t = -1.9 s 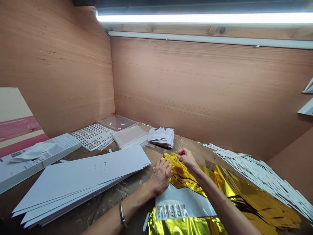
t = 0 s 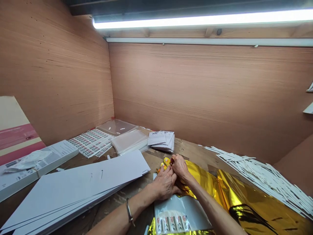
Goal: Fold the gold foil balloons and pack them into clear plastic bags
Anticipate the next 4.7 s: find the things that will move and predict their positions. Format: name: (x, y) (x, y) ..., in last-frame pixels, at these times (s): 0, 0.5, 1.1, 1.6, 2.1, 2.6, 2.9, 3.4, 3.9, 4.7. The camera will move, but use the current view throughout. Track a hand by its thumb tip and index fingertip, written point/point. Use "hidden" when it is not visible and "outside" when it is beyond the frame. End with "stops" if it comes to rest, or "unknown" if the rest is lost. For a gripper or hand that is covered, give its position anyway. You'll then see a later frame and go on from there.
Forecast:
gold foil balloon: (199, 176) (198, 177) (203, 178) (205, 179) (208, 175) (259, 206) stops
left hand: (182, 188)/(180, 176) (169, 170)/(174, 167) (169, 166)/(171, 168) (169, 167)/(173, 166) (170, 168)/(172, 169) (184, 214)/(182, 208) (188, 231)/(182, 215) (190, 233)/(184, 213) stops
right hand: (175, 163)/(172, 162) (176, 173)/(172, 173) (178, 168)/(176, 171) (178, 168)/(180, 171) (216, 157)/(212, 162) (234, 216)/(228, 214) (189, 223)/(189, 231) (188, 214)/(188, 219) (194, 221)/(194, 222) (193, 221)/(193, 222)

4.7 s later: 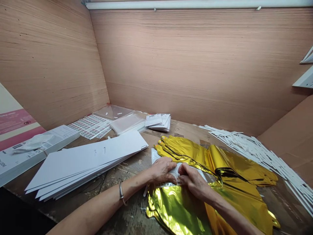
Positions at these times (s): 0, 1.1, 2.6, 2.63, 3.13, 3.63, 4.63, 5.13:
gold foil balloon: (191, 150) (190, 148) (195, 150) (194, 150) (195, 148) (237, 163) stops
small label sticker: (178, 176) (169, 137) hidden hidden hidden hidden hidden hidden
small label sticker: (168, 180) (168, 180) (168, 180) (168, 180) (168, 180) hidden hidden (176, 173)
left hand: (179, 184)/(175, 172) (174, 163)/(169, 163) (167, 141)/(170, 142) (168, 142)/(172, 144) (178, 144)/(178, 147) (173, 171)/(172, 172) (174, 186)/(177, 173) (175, 187)/(174, 175)
right hand: (182, 176)/(182, 177) (170, 137)/(169, 137) (174, 140)/(175, 142) (175, 140)/(175, 142) (183, 137)/(183, 135) (281, 170)/(282, 168) (172, 176)/(172, 180) (179, 167)/(179, 167)

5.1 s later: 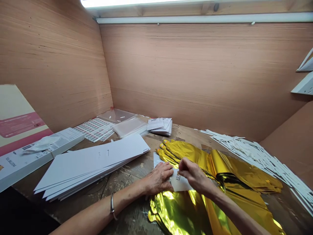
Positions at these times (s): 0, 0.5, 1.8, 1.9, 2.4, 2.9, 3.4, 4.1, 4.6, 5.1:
gold foil balloon: (193, 154) (194, 155) (194, 155) (195, 155) (197, 157) (238, 169) stops
small label sticker: (178, 177) (172, 141) hidden hidden hidden hidden hidden hidden hidden hidden
small label sticker: (167, 185) (167, 185) (167, 185) (167, 185) (167, 185) hidden hidden (170, 184) (181, 143) (173, 139)
left hand: (177, 191)/(177, 179) (177, 193)/(177, 175) (163, 139)/(165, 141) (164, 139)/(166, 141) (172, 153)/(175, 155) (170, 186)/(169, 180) (168, 194)/(171, 176) (170, 194)/(173, 178) (170, 189)/(170, 174) (166, 183)/(167, 175)
right hand: (181, 171)/(182, 171) (172, 141)/(173, 140) (173, 147)/(170, 148) (173, 145)/(173, 147) (192, 136)/(194, 135) unknown

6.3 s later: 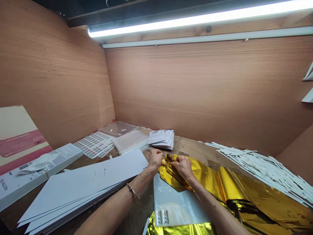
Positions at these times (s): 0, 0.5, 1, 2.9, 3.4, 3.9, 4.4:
gold foil balloon: (201, 174) (201, 177) (252, 191) stops
small label sticker: (165, 217) (165, 217) hidden (175, 157) (174, 156) hidden hidden
left hand: (162, 154)/(164, 155) (173, 173)/(174, 176) (167, 233)/(168, 209) (171, 223)/(171, 196) (175, 213)/(174, 196) (177, 185)/(173, 177) (163, 154)/(166, 155)
right hand: (173, 161)/(174, 164) (190, 150)/(190, 155) (232, 203)/(229, 196) (174, 152)/(175, 154) (174, 154)/(175, 157) (175, 159)/(174, 158) (172, 166)/(169, 167)

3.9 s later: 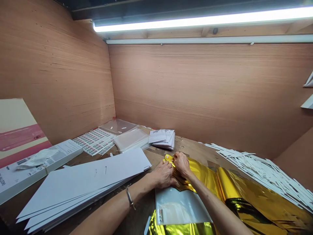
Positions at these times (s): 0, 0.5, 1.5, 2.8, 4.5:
gold foil balloon: (201, 175) (200, 175) (250, 196) stops
small label sticker: (161, 215) (161, 215) (161, 215) (161, 220) (175, 157)
left hand: (178, 184)/(174, 176) (164, 154)/(167, 155) outside/(168, 230) outside/(169, 233) outside/(167, 226)
right hand: (176, 159)/(175, 158) (173, 166)/(170, 166) (235, 199)/(231, 190) (172, 206)/(173, 206) (174, 154)/(174, 155)

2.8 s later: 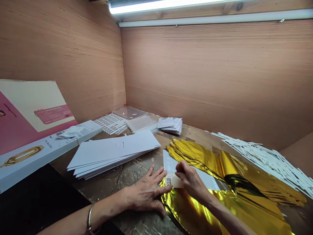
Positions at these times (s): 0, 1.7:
small label sticker: (169, 181) (181, 141)
left hand: (166, 219)/(175, 189) (168, 195)/(174, 185)
right hand: (179, 173)/(179, 173) (180, 138)/(181, 140)

